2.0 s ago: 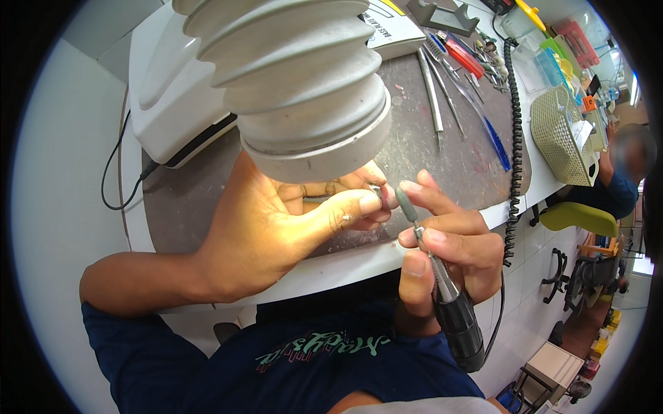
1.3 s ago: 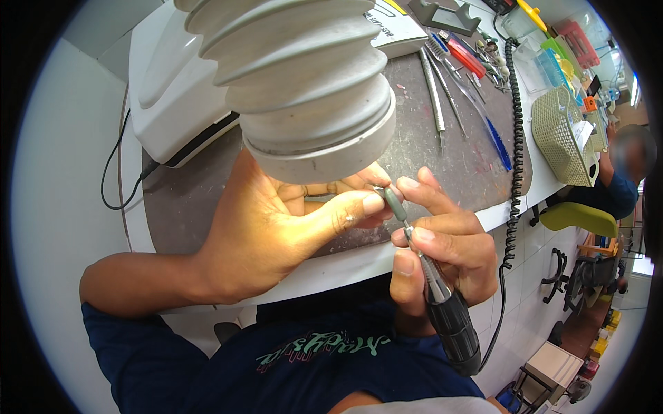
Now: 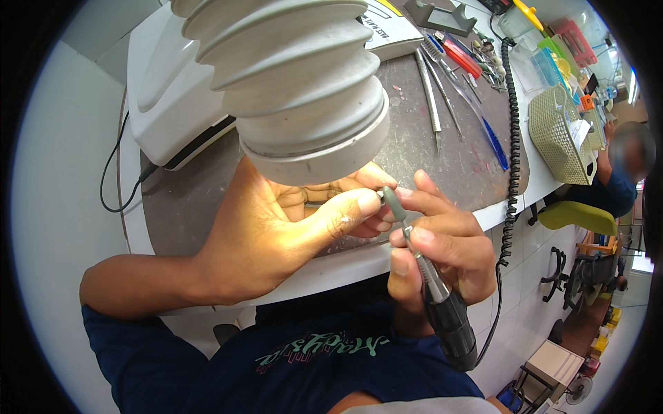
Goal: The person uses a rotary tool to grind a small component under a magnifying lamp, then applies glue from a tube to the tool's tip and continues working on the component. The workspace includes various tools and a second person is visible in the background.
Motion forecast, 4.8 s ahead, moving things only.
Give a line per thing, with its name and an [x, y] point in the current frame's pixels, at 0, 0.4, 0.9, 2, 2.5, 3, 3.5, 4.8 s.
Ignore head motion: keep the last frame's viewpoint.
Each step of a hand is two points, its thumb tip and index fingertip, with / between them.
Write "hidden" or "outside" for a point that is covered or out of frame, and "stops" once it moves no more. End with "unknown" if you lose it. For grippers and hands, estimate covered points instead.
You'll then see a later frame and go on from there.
green polishing bit: [394, 203] [399, 202] [398, 215] [398, 206] [391, 206] [397, 204] [395, 204] [402, 208]
left hand: [365, 193]/[380, 177] [362, 192]/[377, 176] [367, 194]/[377, 175] [361, 193]/[370, 171] [362, 196]/[374, 175] [362, 200]/[374, 180] [366, 206]/[373, 180] [374, 205]/[377, 181]

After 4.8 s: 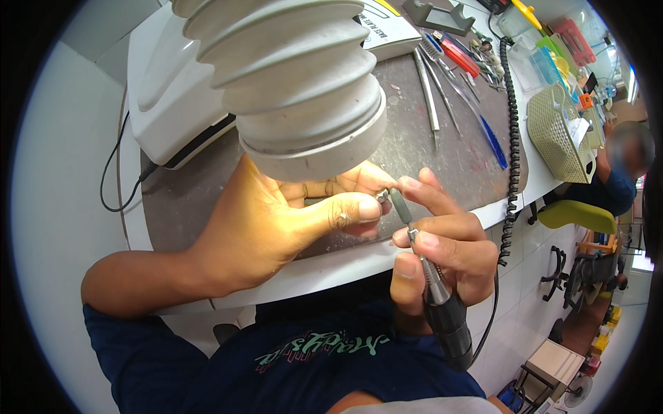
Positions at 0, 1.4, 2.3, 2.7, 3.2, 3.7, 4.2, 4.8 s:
green polishing bit: [400, 206] [395, 204] [400, 201] [392, 206] [404, 200] [388, 210] [404, 221] [402, 207]
right hand: [387, 250]/[426, 238] [382, 250]/[417, 233] [387, 245]/[423, 228] [381, 248]/[417, 232] [391, 243]/[426, 226] [389, 263]/[419, 234] [387, 264]/[427, 250] [381, 254]/[422, 241]

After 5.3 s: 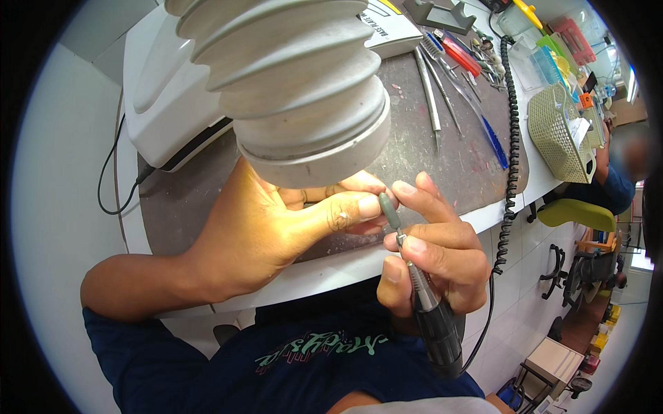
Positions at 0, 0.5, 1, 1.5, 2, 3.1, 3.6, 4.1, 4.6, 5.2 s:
black rotary tool handpiece: [432, 317] [430, 323] [426, 324] [427, 324] [447, 313] [443, 310] [444, 310] [444, 308] [444, 306] [441, 310]
green polishing bit: [390, 211] [384, 227] [380, 229] [378, 230] [405, 205] [392, 204] [393, 203] [394, 201] [395, 200] [389, 206]
left hand: [365, 204]/[366, 183] [359, 194]/[368, 171] [357, 193]/[362, 169] [364, 193]/[377, 171] [359, 185]/[375, 168] [356, 195]/[366, 178] [358, 198]/[375, 180] [358, 197]/[375, 181] unknown
right hand: [377, 250]/[415, 242] [366, 266]/[402, 259] [364, 270]/[400, 261] [365, 269]/[396, 262] [386, 252]/[428, 237] [381, 243]/[417, 229] [379, 246]/[415, 233] unknown

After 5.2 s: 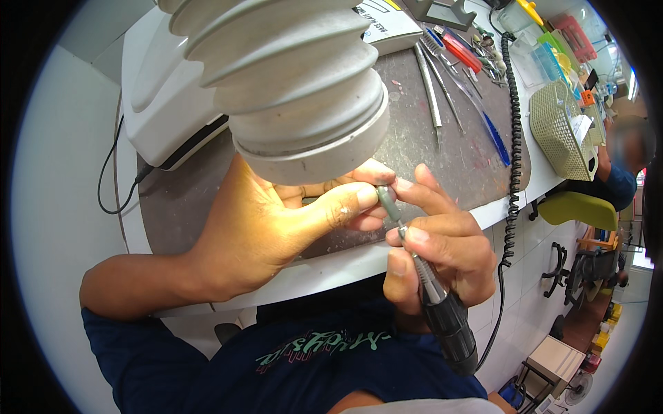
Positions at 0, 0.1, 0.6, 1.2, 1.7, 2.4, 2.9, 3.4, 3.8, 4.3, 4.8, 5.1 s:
green polishing bit: [388, 204] [395, 195] [405, 200] [402, 200] [386, 217] [393, 201] [385, 206] [396, 203] [383, 204] [385, 202] [385, 200] [391, 200]
left hand: [358, 192]/[374, 172] [358, 192]/[375, 172] [364, 193]/[377, 175] [366, 199]/[373, 177] [361, 197]/[376, 169] [360, 197]/[371, 175] [359, 197]/[374, 176] [363, 197]/[366, 171] [357, 205]/[357, 172] [364, 203]/[365, 174] stops
right hand: [383, 240]/[417, 229] [382, 240]/[415, 229] [393, 247]/[432, 230] [386, 249]/[424, 236] [378, 257]/[415, 245] [381, 244]/[415, 233] [379, 244]/[412, 230] [383, 245]/[421, 231] [378, 247]/[410, 236] [380, 241]/[412, 229] [374, 243]/[407, 233] [380, 241]/[414, 230]

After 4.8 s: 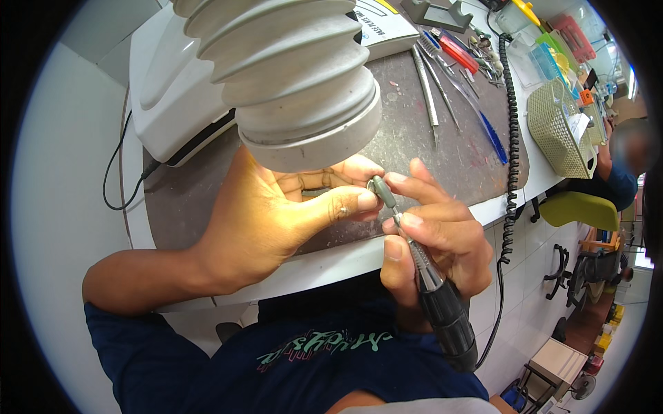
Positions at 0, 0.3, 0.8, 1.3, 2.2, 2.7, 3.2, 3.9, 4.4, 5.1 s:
black rotary tool handpiece: [438, 298] [440, 298] [445, 297] [448, 295] [427, 318] [430, 314] [451, 304] [445, 304] stops
green polishing bit: [383, 191] [389, 192] [388, 193] [396, 187] [367, 229] [380, 219] [407, 200] [386, 202] [391, 199] [391, 199]
left hand: [363, 195]/[365, 166] [362, 192]/[362, 166] [361, 192]/[364, 167] [363, 194]/[366, 168] [361, 177]/[367, 166] [360, 189]/[374, 163] [361, 190]/[368, 166] [362, 191]/[368, 166] [364, 194]/[367, 169] [363, 198]/[366, 170]
right hand: [374, 233]/[405, 221] [379, 232]/[411, 219] [384, 232]/[413, 219] [390, 239]/[420, 218] [360, 262]/[390, 252] [370, 259]/[401, 247] [394, 247]/[432, 229] [382, 244]/[416, 227] stops

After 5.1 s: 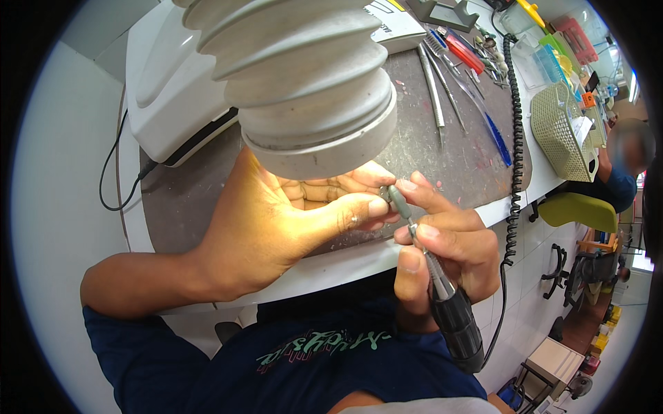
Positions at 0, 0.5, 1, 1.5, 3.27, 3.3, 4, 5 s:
black rotary tool handpiece: [451, 307] [455, 306] [453, 306] [450, 305] [491, 299] [489, 301] [535, 322] [488, 180]
small metal dental crown: [385, 193] [387, 192] [385, 186] [381, 189] [335, 151] stops
green polishing bit: [399, 202] [412, 197] [400, 202] [394, 201] hidden hidden [596, 311] hidden
left hand: [371, 200]/[373, 172] [371, 195]/[376, 170] [365, 182]/[382, 166] [368, 183]/[386, 173] [375, 221]/[421, 200] [390, 242]/[447, 226] [487, 342]/[510, 307] [501, 249]/[474, 241]
right hand: [387, 245]/[423, 229] [399, 242]/[435, 227] [395, 245]/[429, 230] [386, 241]/[420, 231] [479, 309]/[489, 271] [481, 313]/[491, 274] [524, 352]/[530, 303] [513, 50]/[499, 64]

